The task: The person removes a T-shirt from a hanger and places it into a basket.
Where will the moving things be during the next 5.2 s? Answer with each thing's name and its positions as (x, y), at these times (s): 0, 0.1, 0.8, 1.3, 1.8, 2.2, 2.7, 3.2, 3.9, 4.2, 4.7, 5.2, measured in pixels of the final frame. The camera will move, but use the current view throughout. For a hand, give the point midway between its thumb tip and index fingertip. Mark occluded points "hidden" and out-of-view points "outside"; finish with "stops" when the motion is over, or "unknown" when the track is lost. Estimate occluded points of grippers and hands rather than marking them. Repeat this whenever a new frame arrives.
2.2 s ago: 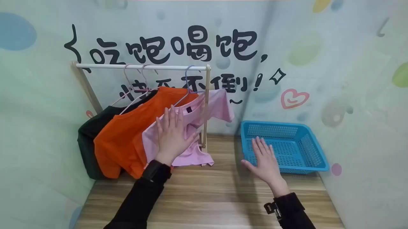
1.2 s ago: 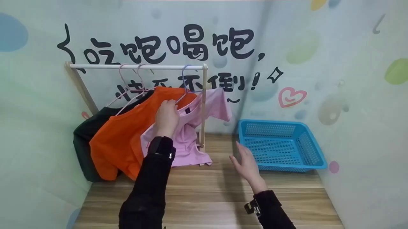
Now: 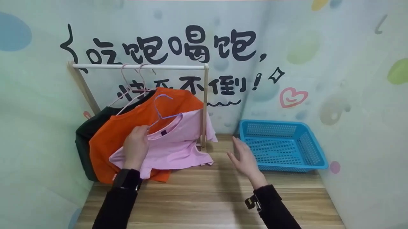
pink T-shirt: (171, 145) (170, 147) (172, 157) (182, 159) (190, 158) (192, 159) (190, 161) (196, 161) (197, 168) (198, 168) (199, 169) (199, 175)
blue wire hanger: (160, 118) (160, 122) (169, 149) (182, 146) (192, 145) (190, 144) (187, 146) (190, 139) (209, 153) (210, 154) (226, 151) (242, 144)
left hand: (148, 125) (147, 128) (153, 149) (166, 147) (176, 145) (173, 144) (168, 145) (166, 142) (184, 145) (188, 145) (185, 149) (178, 147)
right hand: (229, 140) (228, 141) (221, 147) (226, 142) (239, 142) (252, 141) (263, 140) (263, 141) (250, 142) (243, 151) (264, 146) (283, 144)

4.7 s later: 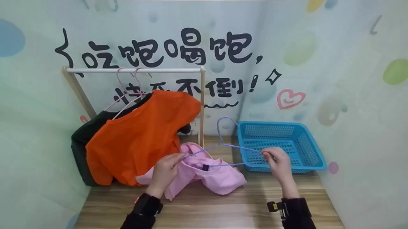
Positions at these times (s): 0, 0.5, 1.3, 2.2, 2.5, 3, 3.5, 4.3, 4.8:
pink T-shirt: (196, 172) (196, 179) stops
blue wire hanger: (223, 154) (240, 146) (224, 154) (179, 142) (155, 135) (145, 121) (169, 103) (187, 107) (187, 108)
left hand: (182, 152) (175, 150) (183, 156) (144, 159) (126, 160) (120, 152) (141, 126) (154, 121) (149, 130)
right hand: (261, 148) (281, 146) (262, 148) (261, 145) (260, 147) (257, 148) (248, 151) (214, 168) (204, 181)

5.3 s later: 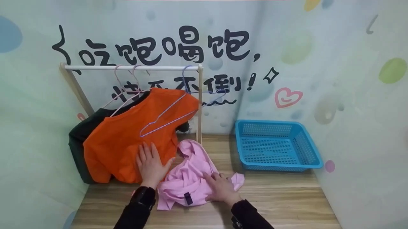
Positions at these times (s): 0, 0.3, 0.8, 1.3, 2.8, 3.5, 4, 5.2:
pink T-shirt: (194, 178) (197, 177) (204, 173) (237, 135) (272, 148) (276, 148) stops
orange T-shirt: (136, 134) (136, 134) (136, 134) (136, 134) (136, 134) (136, 134) (141, 135) (141, 149)
light pink wire hanger: (138, 93) (138, 93) (138, 93) (138, 93) (138, 93) (138, 93) (139, 94) (134, 117)
left hand: (162, 147) (173, 152) (180, 157) (173, 155) (134, 110) (134, 97) (136, 95) (130, 119)
right hand: (203, 181) (206, 181) (222, 154) (260, 110) (276, 132) (261, 142) (250, 145) (238, 148)

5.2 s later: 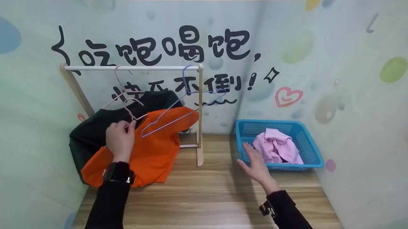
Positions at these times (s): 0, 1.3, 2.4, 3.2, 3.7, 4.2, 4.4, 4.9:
orange T-shirt: (145, 149) (162, 164) (179, 167) (187, 166) (192, 170) (194, 172) stops
light pink wire hanger: (135, 118) (166, 162) (177, 151) (180, 145) (197, 154) (205, 158) (214, 155) (226, 154)
left hand: (130, 120) (163, 159) (166, 149) (159, 147) (177, 148) (185, 151) (182, 152) (178, 153)
right hand: (240, 148) (211, 157) (234, 150) (247, 145) (235, 142) (245, 150) (257, 148) (273, 148)

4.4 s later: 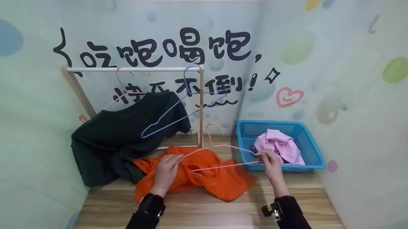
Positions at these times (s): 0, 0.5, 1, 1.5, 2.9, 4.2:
light pink wire hanger: (215, 156) (227, 155) (231, 153) (229, 154) (167, 126) (150, 102)
left hand: (183, 153) (179, 154) (176, 155) (181, 151) (129, 149) (116, 128)
right hand: (258, 149) (274, 149) (280, 150) (277, 149) (263, 144) (243, 154)

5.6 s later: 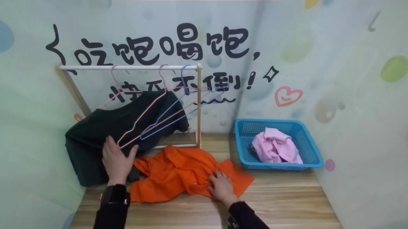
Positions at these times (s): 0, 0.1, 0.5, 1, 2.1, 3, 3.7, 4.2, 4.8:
orange T-shirt: (188, 174) (188, 175) (187, 174) (215, 156) (278, 121) (270, 137) stops
left hand: (123, 136) (125, 138) (137, 151) (144, 154) (119, 147) (107, 119) (107, 103) (110, 101) (118, 95)
right hand: (207, 178) (208, 177) (221, 161) (243, 124) (303, 90) (257, 131) (237, 142) (224, 152) (212, 161)

